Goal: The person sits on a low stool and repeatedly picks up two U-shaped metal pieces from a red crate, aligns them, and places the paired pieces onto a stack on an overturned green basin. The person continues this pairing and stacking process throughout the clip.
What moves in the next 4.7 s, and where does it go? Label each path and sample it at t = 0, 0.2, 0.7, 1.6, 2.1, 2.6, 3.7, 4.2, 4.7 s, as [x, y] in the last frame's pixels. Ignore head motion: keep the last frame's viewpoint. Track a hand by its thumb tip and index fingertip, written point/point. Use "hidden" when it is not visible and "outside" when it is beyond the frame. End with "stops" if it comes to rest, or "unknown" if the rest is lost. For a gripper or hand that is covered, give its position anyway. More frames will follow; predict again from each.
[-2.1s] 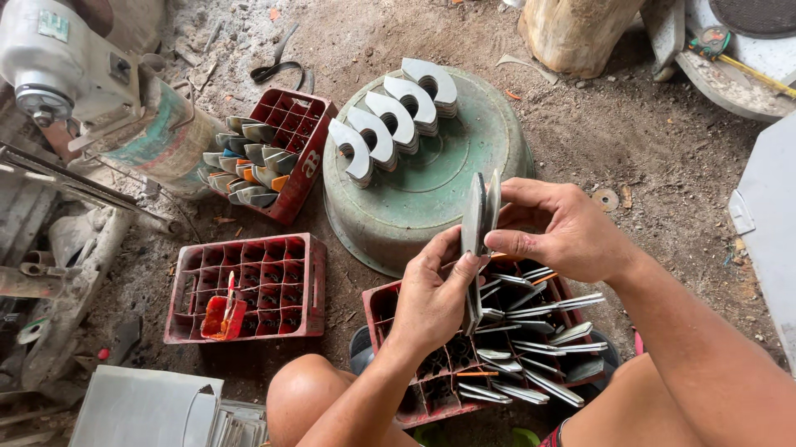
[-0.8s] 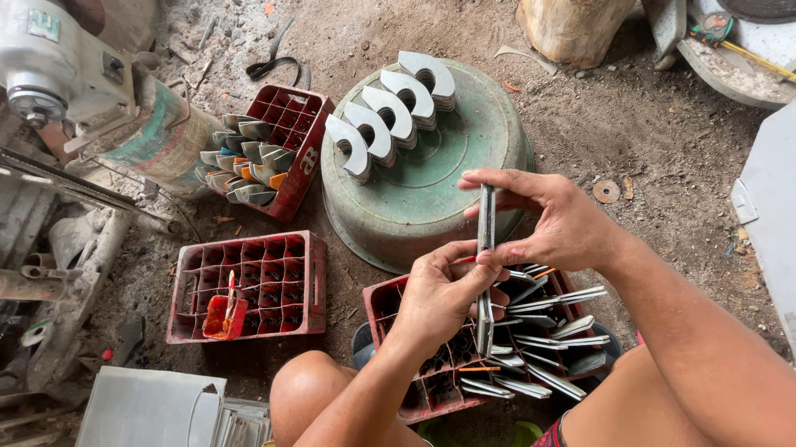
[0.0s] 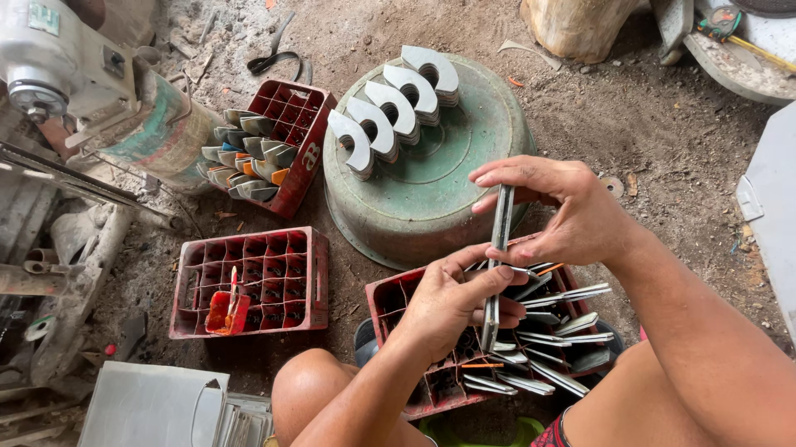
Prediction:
grey U-shaped metal piece set: [496, 264] [499, 256] [508, 268] [505, 237] [495, 235] [499, 264] [430, 62] [434, 63] [425, 54]
left hand: [506, 266]/[512, 256] [466, 242]/[505, 259] [493, 263]/[511, 295] [460, 236]/[501, 278] [472, 227]/[492, 261] [500, 263]/[498, 296] unknown
right hand: [498, 255]/[479, 183] [497, 255]/[487, 168] [543, 150]/[507, 194] [581, 122]/[540, 197] [582, 134]/[519, 187] [523, 146]/[502, 207] [420, 85]/[426, 74] [419, 87]/[420, 83] [412, 80]/[420, 66]

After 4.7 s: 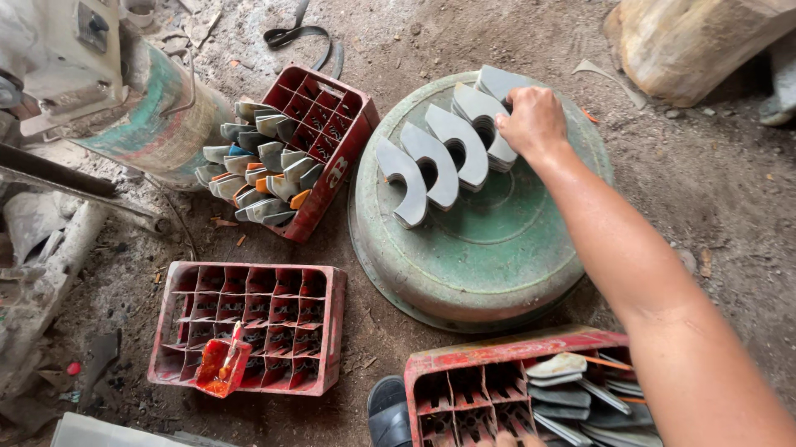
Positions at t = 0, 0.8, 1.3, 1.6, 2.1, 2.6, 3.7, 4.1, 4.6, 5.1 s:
grey U-shaped metal piece set: [517, 86] hidden hidden hidden hidden [694, 257] stops
grey and orange U-shaped metal piece set: outside outside outside outside outside outside [585, 428] outside outside outside
right hand: [499, 118]/[511, 101] [558, 419]/[554, 400] outside outside outside outside outside outside outside outside

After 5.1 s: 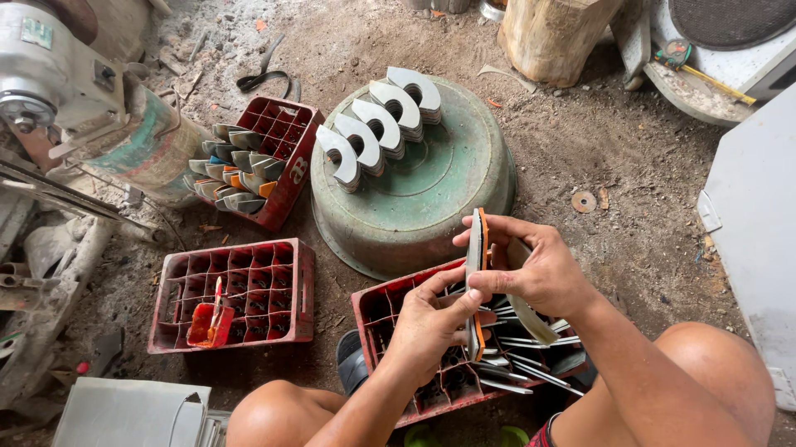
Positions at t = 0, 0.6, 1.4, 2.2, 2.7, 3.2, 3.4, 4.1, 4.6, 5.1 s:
grey and orange U-shaped metal piece set: [476, 283] [474, 288] [491, 290] [475, 299] [482, 302] [491, 294] [490, 299] [488, 292] [497, 305] [487, 285]
left hand: [479, 290]/[476, 270] [478, 292]/[479, 278] [494, 297]/[493, 287] [483, 294]/[489, 295] [488, 308]/[490, 304] [501, 313]/[507, 312] [499, 311]/[505, 309] [469, 285]/[493, 307] [488, 298]/[503, 326] [465, 282]/[485, 303]
right hand: [475, 279]/[467, 222] [522, 241]/[515, 214] [524, 210]/[486, 214] [480, 293]/[469, 221] [478, 300]/[469, 218] [488, 298]/[476, 199] [475, 290]/[466, 214] [474, 290]/[465, 204] [529, 193]/[501, 242] [541, 189]/[491, 230]

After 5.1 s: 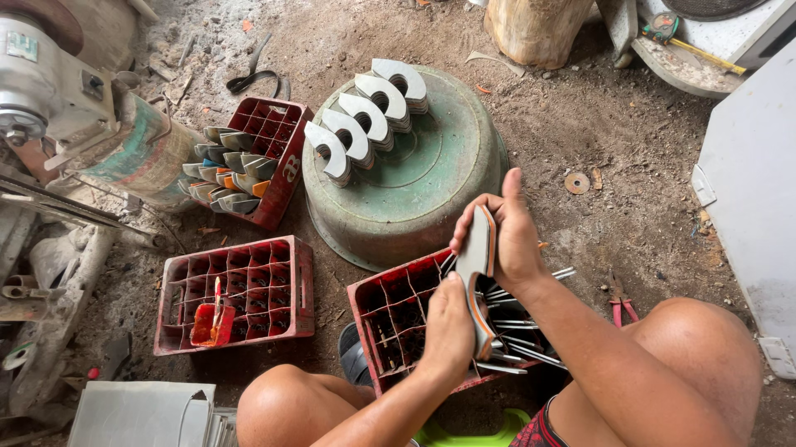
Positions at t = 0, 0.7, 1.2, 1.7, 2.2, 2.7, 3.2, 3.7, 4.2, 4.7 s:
grey and orange U-shaped metal piece set: [474, 276] [470, 274] [478, 271] [494, 296] [492, 294] [447, 247] [375, 118] [387, 90] [385, 88] [386, 97]
left hand: [453, 274]/[474, 294] [443, 267]/[473, 304] [450, 257]/[476, 280] [478, 279]/[492, 322] [472, 271]/[488, 312] [409, 236]/[443, 260] [416, 291]/[379, 283] [403, 292]/[387, 287] [410, 300]/[390, 289] [397, 294]/[367, 285]
right hand: [522, 177]/[475, 220] [528, 175]/[483, 230] [542, 171]/[495, 221] [525, 179]/[508, 241] [534, 175]/[496, 235] [432, 267]/[432, 240] [370, 126]/[376, 110] [373, 112]/[376, 109] [368, 112]/[373, 107] [376, 113]/[383, 110]

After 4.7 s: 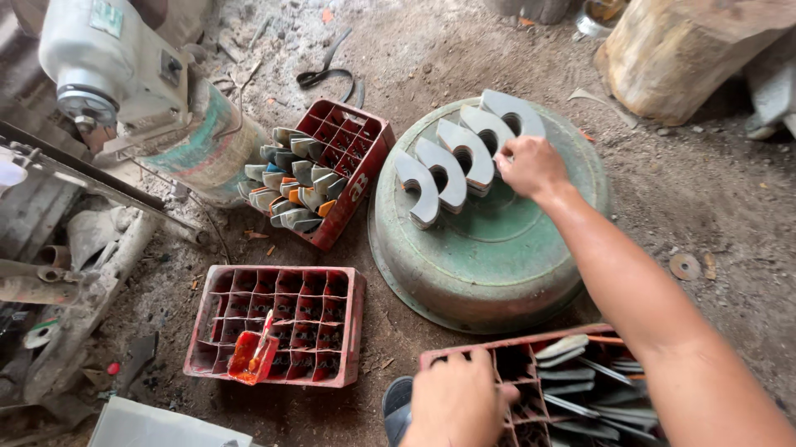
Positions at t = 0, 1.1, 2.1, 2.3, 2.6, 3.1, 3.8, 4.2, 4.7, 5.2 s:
grey U-shaped metal piece set: hidden [584, 389] [586, 384] [588, 378] [594, 384] [601, 386] [612, 435] outside outside outside
left hand: [514, 395]/[474, 371] [567, 377]/[568, 358] [542, 340]/[539, 336] [562, 353]/[551, 338] [550, 366]/[556, 359] [585, 339]/[582, 334] [583, 379]/[585, 372] [597, 367]/[593, 358] outside/[661, 397] outside
right hand: [496, 157]/[503, 154] [590, 380]/[580, 369] [593, 381]/[581, 370] [598, 373]/[590, 365] [611, 368]/[608, 359] [598, 360]/[595, 345] [623, 368]/[610, 347] [667, 430]/[633, 355] [708, 393]/[693, 345] outside/[756, 419]

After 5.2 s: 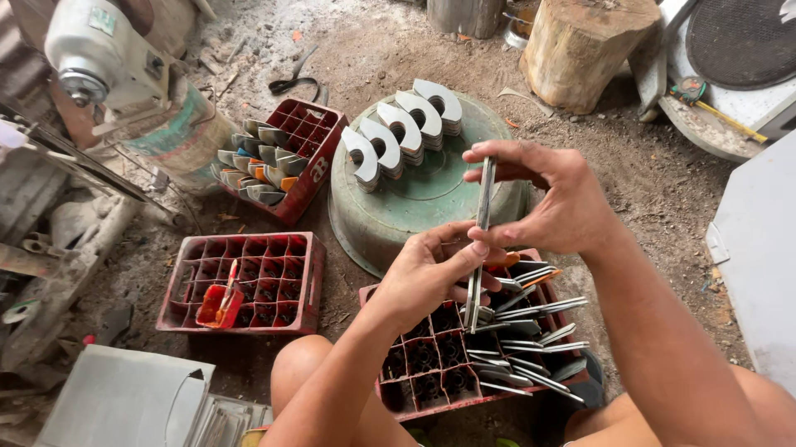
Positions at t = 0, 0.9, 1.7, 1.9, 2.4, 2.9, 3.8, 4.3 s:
grey U-shaped metal piece set: [480, 242] [489, 232] [481, 231] [478, 230] [485, 239] [488, 237] [482, 233] [504, 242]
left hand: [481, 244]/[494, 231] [492, 253]/[501, 246] [484, 254]/[483, 248] [484, 255]/[483, 249] [487, 259]/[484, 254] [486, 259]/[484, 258] [488, 252]/[489, 260] [477, 246]/[500, 281]
right hand: [474, 239]/[472, 154] [491, 227]/[485, 155] [487, 197]/[471, 180] [486, 195]/[471, 181] [480, 239]/[477, 185] [482, 239]/[481, 159] [530, 173]/[489, 142] [557, 136]/[522, 202]

